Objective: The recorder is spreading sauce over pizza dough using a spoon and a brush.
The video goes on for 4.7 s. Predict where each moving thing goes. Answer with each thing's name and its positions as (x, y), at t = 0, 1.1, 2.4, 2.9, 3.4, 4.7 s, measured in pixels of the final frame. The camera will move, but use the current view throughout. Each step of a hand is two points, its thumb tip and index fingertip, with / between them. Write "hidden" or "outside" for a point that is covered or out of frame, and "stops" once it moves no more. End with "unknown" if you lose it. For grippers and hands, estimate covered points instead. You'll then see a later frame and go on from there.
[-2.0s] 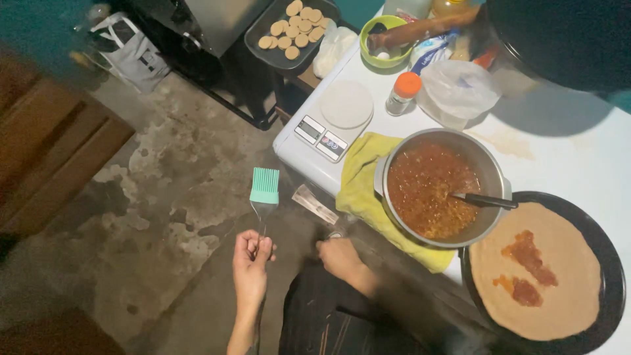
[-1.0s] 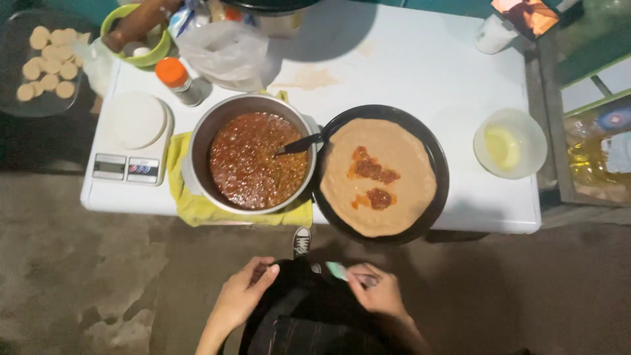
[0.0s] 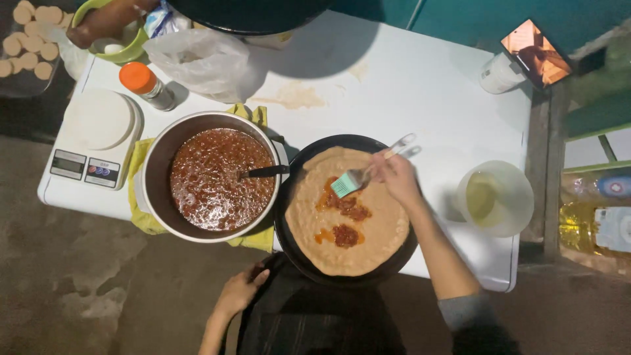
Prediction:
mint green silicone brush with clear handle: (369, 170) (412, 201) (362, 206) (345, 189) (335, 200) (370, 248)
left hand: (267, 272)/(260, 266) (276, 269)/(273, 262) (266, 265)/(263, 260) (262, 266)/(258, 260) (262, 265)/(258, 259) (280, 275)/(277, 268)
right hand: (380, 155)/(375, 163) (425, 192)/(418, 197) (350, 206)/(355, 201) (346, 198)/(342, 190) (330, 212)/(335, 206) (377, 248)/(371, 249)

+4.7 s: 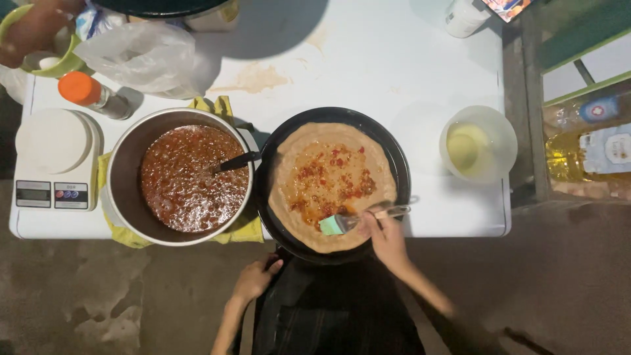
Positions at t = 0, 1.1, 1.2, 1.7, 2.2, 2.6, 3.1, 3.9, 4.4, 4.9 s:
mint green silicone brush with clear handle: (362, 217) (403, 194) (413, 181) (367, 228) (319, 248) (345, 208) (324, 197) (348, 125) (375, 150) (363, 120)
left hand: (280, 261)/(276, 255) (265, 260)/(262, 258) (261, 273)/(264, 269) (261, 283)/(263, 279) (254, 292)/(259, 285) (246, 290)/(250, 282) (241, 285)/(245, 282) (245, 278)/(250, 268) (250, 268)/(255, 260) (253, 269)/(257, 266)
right hand: (368, 216)/(363, 217) (405, 192)/(404, 192) (415, 182)/(411, 181) (360, 241)/(360, 235) (316, 253)/(321, 249) (342, 202)/(340, 204) (317, 189)/(320, 193) (353, 115)/(350, 124) (381, 143)/(374, 147) (367, 110)/(364, 119)

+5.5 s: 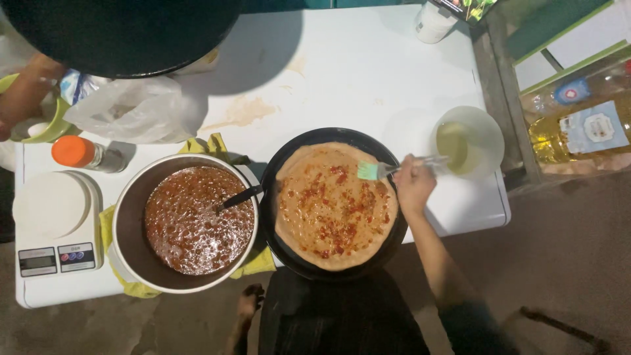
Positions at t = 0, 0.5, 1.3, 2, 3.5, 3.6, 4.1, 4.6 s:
mint green silicone brush with clear handle: (396, 168) (386, 230) (357, 217) (343, 232) (291, 175) (293, 159) (339, 165) (330, 179)
left hand: (260, 287)/(264, 283) (257, 286)/(262, 277) (243, 296)/(252, 291) (251, 294)/(257, 290) (262, 331)/(266, 324) (265, 330)/(268, 324) (248, 300)/(252, 298) (229, 296)/(229, 294)
right hand: (407, 156)/(401, 164) (385, 243)/(387, 235) (354, 221)/(357, 216) (336, 242)/(338, 242) (289, 159)/(290, 166) (291, 148)/(291, 156) (349, 156)/(344, 166) (339, 175)/(334, 175)

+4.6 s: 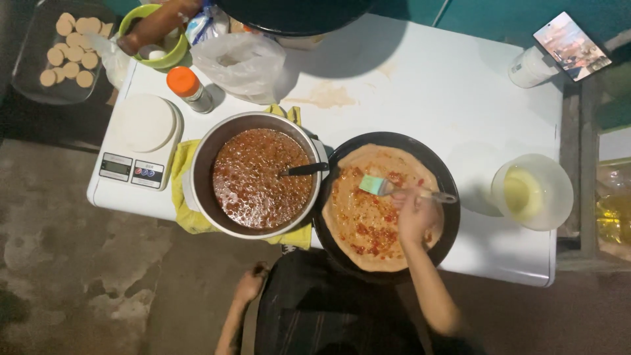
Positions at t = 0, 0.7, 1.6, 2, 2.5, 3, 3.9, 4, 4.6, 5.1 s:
mint green silicone brush with clear handle: (401, 190) (245, 205) (187, 211) (190, 212) (192, 213) (198, 214) (202, 212) (208, 211) (251, 218) (251, 227)
metal spoon with black handle: (301, 170) (301, 170) (272, 169) (259, 184) (240, 199) (235, 206) (278, 189) (295, 190) (413, 191) (387, 185)
left hand: (263, 268)/(262, 267) (243, 207)/(255, 207) (190, 217)/(199, 216) (193, 219)/(199, 215) (194, 220)/(201, 216) (200, 220)/(206, 216) (205, 219)/(211, 216) (210, 218)/(216, 215) (256, 225)/(259, 222) (256, 236)/(257, 234)
right hand: (413, 189)/(407, 188) (271, 230)/(263, 221) (265, 174)/(265, 165) (258, 187)/(258, 179) (243, 208)/(244, 197) (238, 217)/(239, 205) (280, 199)/(283, 189) (299, 201)/(300, 191) (416, 200)/(421, 194) (390, 199)/(394, 185)

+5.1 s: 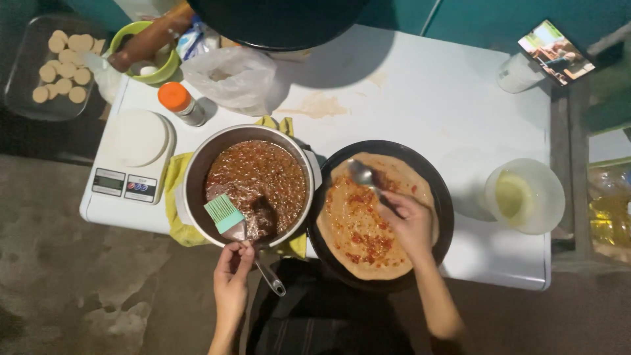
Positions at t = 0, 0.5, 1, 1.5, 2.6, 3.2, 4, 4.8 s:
mint green silicone brush with clear handle: (243, 242) (234, 240) (243, 222) (413, 191) (448, 195) (451, 206) (356, 198) (338, 205)
metal spoon with black handle: (378, 192) (284, 197) stops
left hand: (248, 250)/(249, 248) (236, 243)/(239, 242) (240, 223)/(241, 221) (316, 271)/(328, 267) (303, 255)/(311, 258) (297, 251)/(305, 257) (296, 250)/(302, 256) (297, 259)/(302, 266)
right hand: (380, 207)/(384, 193) (289, 205)/(288, 199) (259, 259)/(248, 215) (428, 191)/(418, 191) (464, 192)/(454, 197) (463, 202)/(459, 205) (358, 215)/(355, 195) (343, 226)/(338, 213)

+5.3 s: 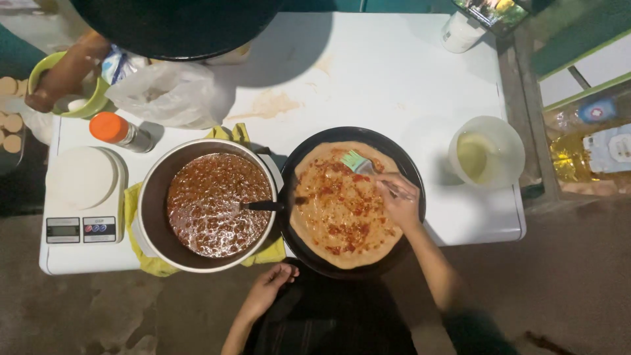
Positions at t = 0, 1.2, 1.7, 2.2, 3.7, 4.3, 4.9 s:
mint green silicone brush with clear handle: (377, 175) (395, 184) (413, 203) (407, 219) (319, 230) (342, 258) (410, 238)
left hand: (288, 270)/(295, 275) (300, 276)/(308, 277) (297, 276)/(304, 277) (288, 274)/(296, 277) (270, 283)/(278, 286) (284, 287)/(292, 289) (294, 287)/(302, 289)
right hand: (378, 182)/(378, 178) (399, 190)/(398, 186) (418, 207)/(418, 204) (407, 218)/(408, 215) (317, 233)/(315, 228) (351, 267)/(348, 262) (419, 241)/(415, 240)

